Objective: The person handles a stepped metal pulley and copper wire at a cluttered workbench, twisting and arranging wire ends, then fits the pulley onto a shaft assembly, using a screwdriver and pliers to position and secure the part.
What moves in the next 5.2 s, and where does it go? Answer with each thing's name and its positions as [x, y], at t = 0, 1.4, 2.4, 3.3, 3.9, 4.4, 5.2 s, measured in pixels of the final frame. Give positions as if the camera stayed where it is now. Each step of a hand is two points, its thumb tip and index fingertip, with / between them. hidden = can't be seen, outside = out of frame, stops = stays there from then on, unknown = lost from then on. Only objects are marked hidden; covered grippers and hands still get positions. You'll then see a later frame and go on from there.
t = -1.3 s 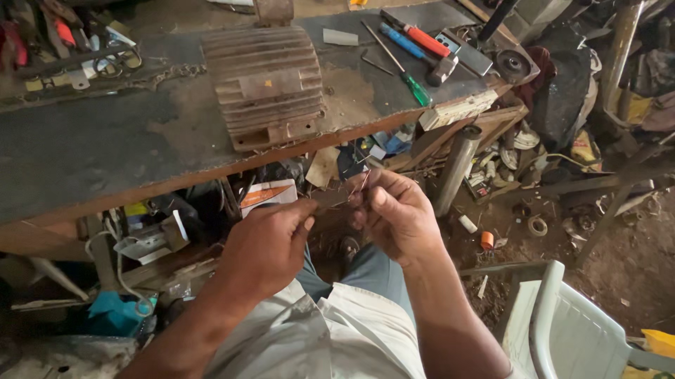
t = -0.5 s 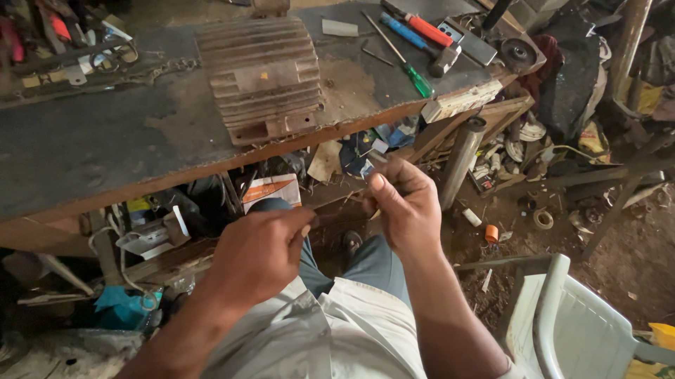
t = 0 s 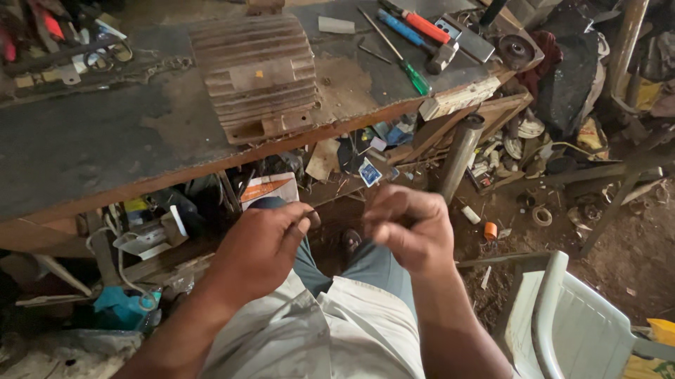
bundle of copper wire strands: [342, 200] [336, 213] [347, 214] [344, 221] [349, 232] [366, 226] outside
left hand: [310, 223]/[314, 217] [305, 216]/[309, 210] [314, 226]/[317, 225] [322, 227]/[332, 232] [311, 244]/[318, 229] [326, 229]/[331, 219] [381, 76]/[375, 74]
right hand: [374, 235]/[369, 224] [366, 205]/[367, 197] [361, 227]/[372, 223] [350, 239]/[357, 227] [340, 251]/[336, 241] [350, 242]/[343, 227] [381, 113]/[379, 110]

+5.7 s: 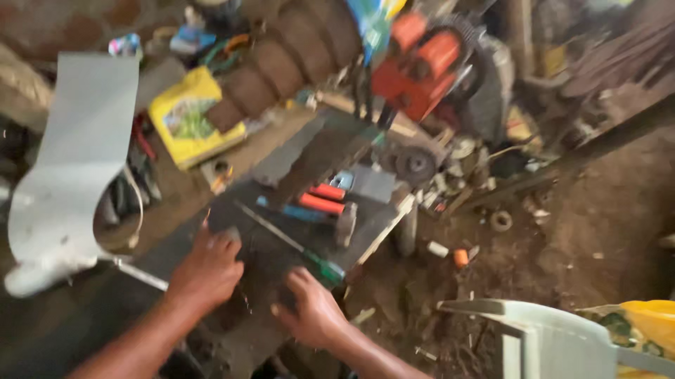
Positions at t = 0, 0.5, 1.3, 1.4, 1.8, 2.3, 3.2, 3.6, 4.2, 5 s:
bundle of copper wire strands: [224, 258] [242, 260] stops
stepped cone pulley with blue and green tape: [301, 53] [301, 53] [286, 59] [283, 56] [316, 81] [313, 77] [307, 68] [318, 65] [335, 52] [326, 55]
left hand: [233, 276]/[228, 272] [282, 270]/[273, 255] [239, 139]/[208, 71] [236, 136]/[215, 80] [243, 164]/[230, 89] [253, 133]/[253, 63] [241, 117]/[241, 51] [233, 126]/[236, 55] [232, 129]/[233, 55] [228, 126]/[227, 51]
right hand: [279, 312]/[290, 280] [376, 253]/[374, 240] [386, 204]/[378, 199] [396, 195]/[385, 189] [358, 31]/[351, 42] [347, 52]/[351, 33] [356, 32]/[343, 37] [351, 25]/[348, 39] [358, 18]/[348, 35] [338, 5]/[342, 29]

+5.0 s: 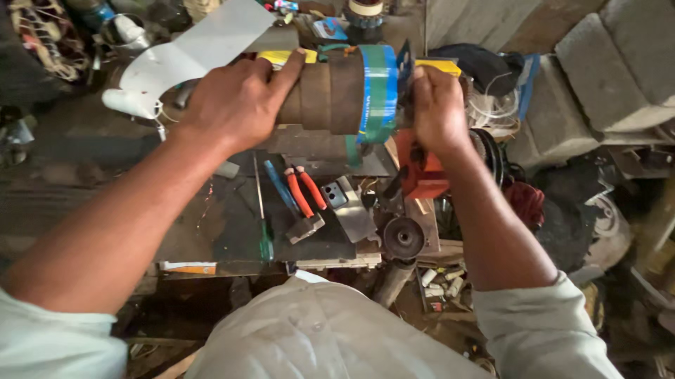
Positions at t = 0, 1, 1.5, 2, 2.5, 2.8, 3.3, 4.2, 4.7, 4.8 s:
bundle of copper wire strands: [206, 202] [225, 178] [205, 166] [148, 139] [148, 134] [150, 135] [122, 124] [82, 127] [98, 125] [105, 129]
stepped cone pulley with blue and green tape: [332, 93] [293, 69] stops
left hand: [267, 96]/[299, 48] [240, 153]/[234, 167] [225, 160]/[232, 168] [127, 69]/[145, 89] [108, 60]/[139, 60] [109, 66]/[130, 52] [88, 53]/[117, 52] [80, 69]/[104, 94] [101, 75]/[126, 98] [105, 76]/[131, 98]
right hand: [417, 68]/[412, 88] [329, 249]/[332, 254] [224, 229]/[252, 205] [236, 233]/[249, 235] [269, 232]/[280, 234] [262, 235]/[271, 240] [243, 227]/[244, 217] [183, 210]/[208, 205] [200, 215]/[215, 214] [206, 217]/[221, 216]

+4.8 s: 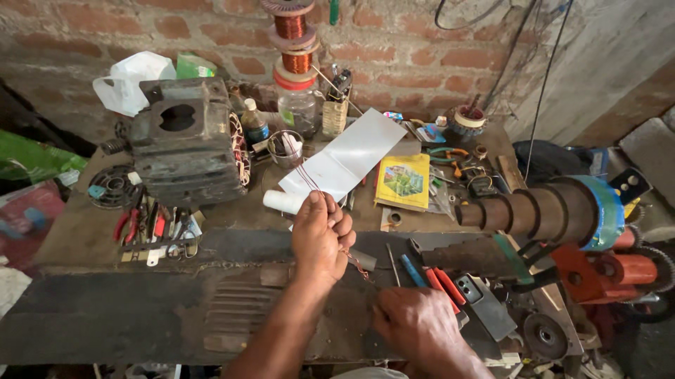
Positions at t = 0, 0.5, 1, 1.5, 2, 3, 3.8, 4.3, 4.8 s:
bundle of copper wire strands: [340, 242] [331, 239] [342, 251] [328, 255] [333, 262] [349, 245] [348, 248] [350, 259] [336, 266]
left hand: [311, 190]/[327, 207] [304, 177]/[315, 201] [309, 170]/[323, 202] [280, 161]/[298, 203] [305, 184]/[316, 227] [317, 171]/[321, 206] [308, 155]/[317, 191] [321, 173]/[327, 219] [273, 170]/[290, 224]
right hand: [375, 313]/[391, 313] [373, 319]/[389, 318] [378, 310]/[390, 283] [384, 324]/[382, 311] [396, 313]/[403, 304] [451, 254]/[452, 248] [401, 272]/[402, 265] [445, 293]/[435, 276] [434, 308]/[415, 309]

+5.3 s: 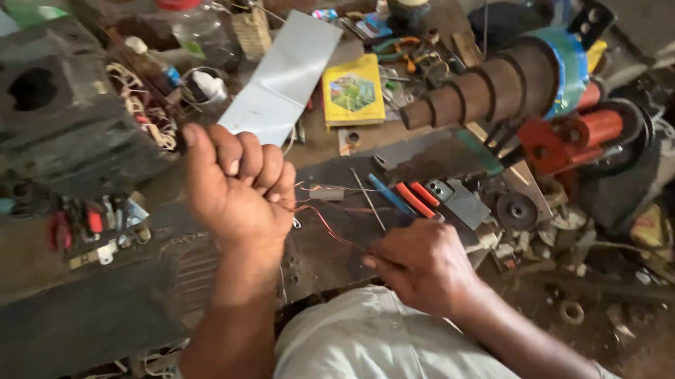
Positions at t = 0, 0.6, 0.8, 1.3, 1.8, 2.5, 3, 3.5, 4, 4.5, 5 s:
bundle of copper wire strands: [295, 208] [288, 173] [275, 155] [297, 140] [325, 161] [353, 195] [355, 200] [356, 202] [363, 210] [362, 209] [371, 203]
left hand: [182, 131]/[230, 165] [253, 150]/[285, 179] [275, 158]/[299, 181] [308, 158]/[323, 182] [324, 175]/[326, 199] [343, 210]/[336, 236] [345, 215]/[332, 241] [343, 220]/[331, 245] [341, 226]/[327, 251] [341, 226]/[328, 252] [344, 229]/[332, 256]
right hand: [365, 264]/[366, 253] [327, 231]/[329, 204] [333, 232]/[330, 216] [344, 223]/[340, 212] [352, 209]/[346, 190] [400, 113]/[365, 89] [433, 88]/[412, 62] [499, 86]/[450, 82] [487, 136]/[440, 106] [448, 130]/[445, 117] [487, 86]/[452, 98]

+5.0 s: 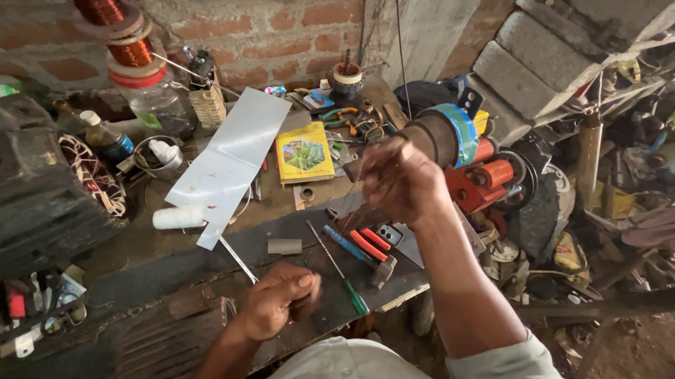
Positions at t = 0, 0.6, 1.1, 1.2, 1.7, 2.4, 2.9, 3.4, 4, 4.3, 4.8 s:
bundle of copper wire strands: [327, 247] [332, 240] [319, 239] [303, 235] [247, 259] [249, 251] [247, 250] [264, 261] [305, 246] stops
single copper wire strand: hidden [365, 169] [388, 153] [378, 156] hidden hidden hidden [503, 219] [461, 217] [419, 230] [355, 231]
left hand: [304, 277]/[294, 307] [315, 265]/[326, 288] [312, 244]/[328, 261] [303, 235]/[317, 253] [253, 253]/[259, 270] [218, 206]/[229, 216] [208, 205]/[222, 215] [247, 243]/[259, 244] [299, 251]/[289, 239] [329, 273]/[328, 264] [224, 250]/[226, 245]
right hand: [410, 142]/[385, 152] [376, 161]/[372, 166] [406, 117]/[402, 127] [398, 124]/[395, 132] [595, 51]/[595, 46] [617, 180]/[594, 182] [601, 194]/[579, 196] [563, 203]/[553, 211] [537, 205]/[526, 209] [518, 193]/[510, 197] [461, 231]/[457, 232]

